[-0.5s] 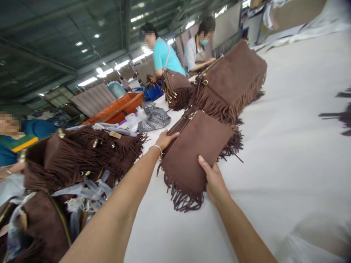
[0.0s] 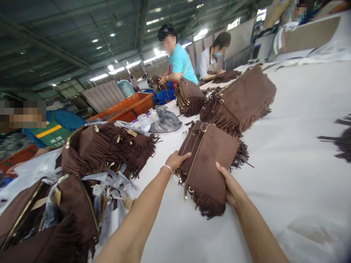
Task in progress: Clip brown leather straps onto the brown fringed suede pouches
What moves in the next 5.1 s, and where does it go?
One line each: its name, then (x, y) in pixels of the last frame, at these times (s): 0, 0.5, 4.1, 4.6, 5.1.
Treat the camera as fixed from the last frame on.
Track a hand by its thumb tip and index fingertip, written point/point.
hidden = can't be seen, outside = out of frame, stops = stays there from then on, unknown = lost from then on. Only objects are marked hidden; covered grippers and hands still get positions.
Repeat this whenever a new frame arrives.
stack of brown fringed suede pouches: (211, 164) (181, 224) hidden hidden hidden
pile of brown leather straps: hidden hidden hidden (50, 244) (103, 237)
left hand: (191, 154)/(184, 155) (152, 247)/(155, 233) unknown
right hand: (216, 165)/(210, 162) (192, 216)/(190, 209) unknown

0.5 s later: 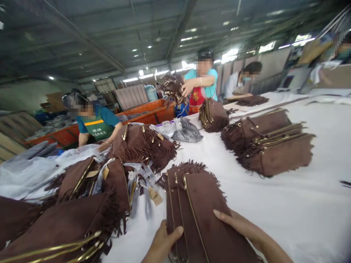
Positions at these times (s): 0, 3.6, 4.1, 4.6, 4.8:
pile of brown leather straps: hidden outside (143, 193) (160, 201) (163, 202)
right hand: (217, 208)/(211, 206) outside (140, 175)/(145, 158) (170, 199)/(173, 189) (179, 212)/(178, 197)

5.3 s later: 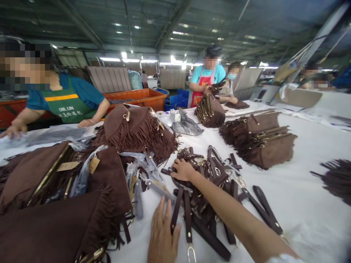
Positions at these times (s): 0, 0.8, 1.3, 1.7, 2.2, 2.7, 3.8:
pile of brown leather straps: (204, 191) (231, 199) (221, 198) (213, 206) (208, 208) (208, 227) outside
left hand: (175, 222)/(172, 202) (183, 230)/(190, 213) (186, 230)/(183, 206) (178, 210)/(178, 195) outside outside outside
right hand: (172, 173)/(173, 167) (193, 188)/(190, 176) (216, 163)/(218, 159) (201, 174)/(195, 169) (199, 178)/(195, 171) (196, 197)/(184, 190) (166, 216)/(161, 212)

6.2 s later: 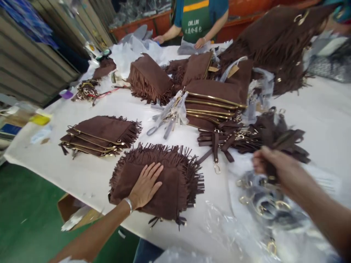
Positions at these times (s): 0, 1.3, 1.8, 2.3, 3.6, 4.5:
stack of brown fringed suede pouches: (154, 184) (148, 189) stops
brown leather strap with gold clasp: (270, 169) outside outside outside (193, 245) outside
left hand: (162, 183)/(165, 169) outside unknown
right hand: (246, 154)/(240, 162) outside unknown

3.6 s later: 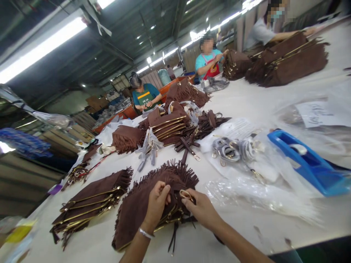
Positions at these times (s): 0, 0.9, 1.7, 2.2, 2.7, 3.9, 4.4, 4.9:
brown leather strap with gold clasp: (196, 208) (199, 223) (191, 212) (195, 214) (196, 213) (186, 189) (179, 177) (180, 174)
left hand: (170, 186)/(168, 192) (176, 201)/(180, 199) (174, 196)/(176, 200) (174, 194)/(176, 199) (174, 193)/(175, 199) (173, 194)/(172, 192) (171, 196)/(180, 197) (183, 201)/(183, 193)
right hand: (184, 200)/(184, 203) (175, 195)/(182, 198) (181, 197)/(181, 200) (182, 198)/(177, 191) (183, 201)/(174, 193) (187, 192)/(184, 187) (183, 187)/(182, 188) (184, 193)/(181, 195)

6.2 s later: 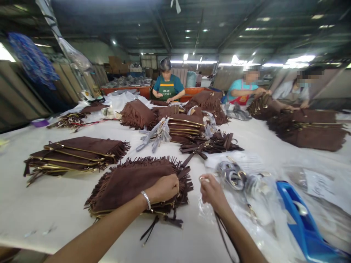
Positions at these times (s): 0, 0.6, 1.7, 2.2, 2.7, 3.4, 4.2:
brown leather strap with gold clasp: (219, 223) (201, 242) (197, 231) (194, 235) (191, 226) (185, 211) (185, 183)
left hand: (175, 188)/(177, 192) (181, 197)/(182, 196) (174, 184)/(179, 184) (180, 191)/(182, 197) (178, 198)/(181, 197) (178, 197)/(180, 197) (177, 198)/(183, 183)
right hand: (202, 179)/(201, 181) (185, 199)/(182, 206) (188, 200)/(181, 196) (190, 202)/(186, 197) (187, 202)/(181, 199) (183, 203)/(179, 193) (182, 173)/(183, 173)

